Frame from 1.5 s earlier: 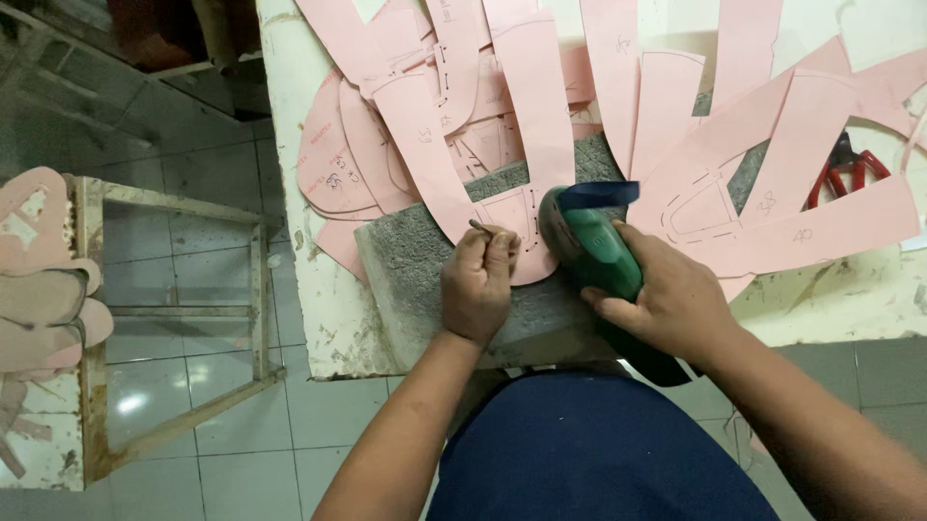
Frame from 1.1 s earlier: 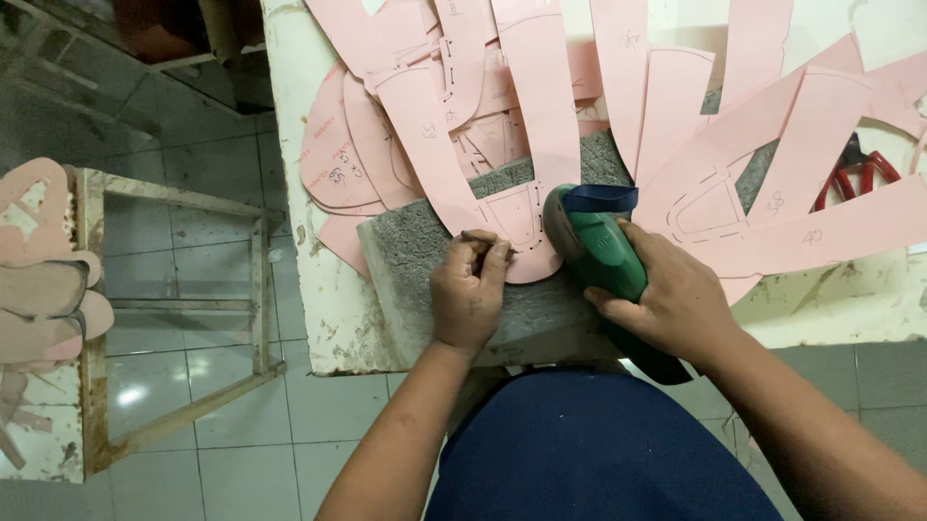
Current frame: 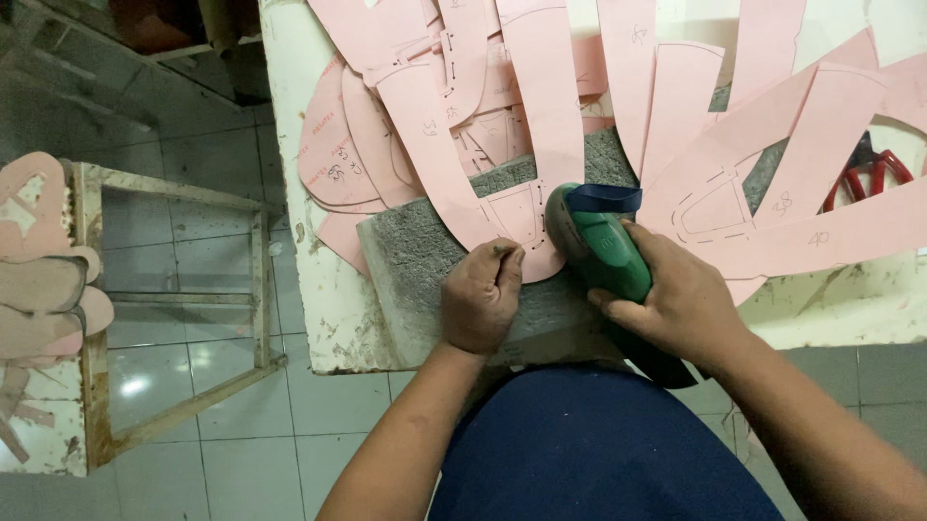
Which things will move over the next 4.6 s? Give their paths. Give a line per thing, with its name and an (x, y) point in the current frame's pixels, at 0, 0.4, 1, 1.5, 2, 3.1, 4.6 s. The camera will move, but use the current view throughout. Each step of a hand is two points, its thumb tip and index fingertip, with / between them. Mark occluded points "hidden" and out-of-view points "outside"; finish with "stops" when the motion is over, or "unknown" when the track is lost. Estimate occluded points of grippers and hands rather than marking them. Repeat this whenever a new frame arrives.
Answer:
green plastic shoe last with blue strap: (604, 256) (571, 284) (594, 256) (594, 257) (593, 258) (581, 253) (548, 263)
small metal punch tool: (501, 250) (487, 244) (464, 232) (480, 245) (482, 247) (462, 230) hidden
left hand: (520, 250)/(515, 250) (528, 266)/(531, 245) (485, 238)/(482, 235) (504, 246)/(497, 240) (506, 245)/(497, 242) (485, 239)/(476, 227) (502, 262)/(510, 234)
right hand: (600, 302)/(624, 222) (593, 353)/(594, 245) (591, 303)/(616, 224) (590, 304)/(614, 225) (589, 305)/(616, 226) (578, 300)/(603, 221) (569, 327)/(565, 238)

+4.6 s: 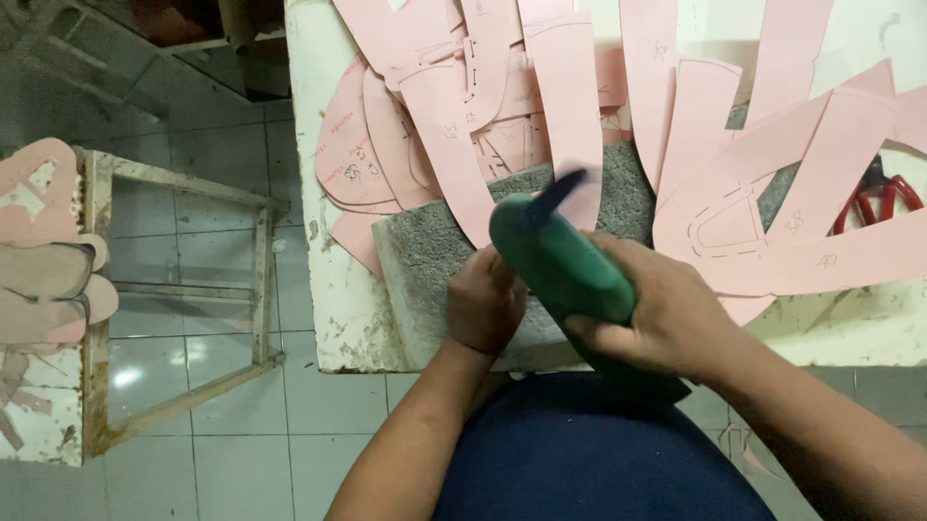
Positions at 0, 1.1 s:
green plastic shoe last with blue strap: (565, 271) (589, 260)
left hand: (516, 268)/(526, 240) (497, 233)/(489, 233)
right hand: (585, 335)/(583, 246) (586, 305)/(611, 231)

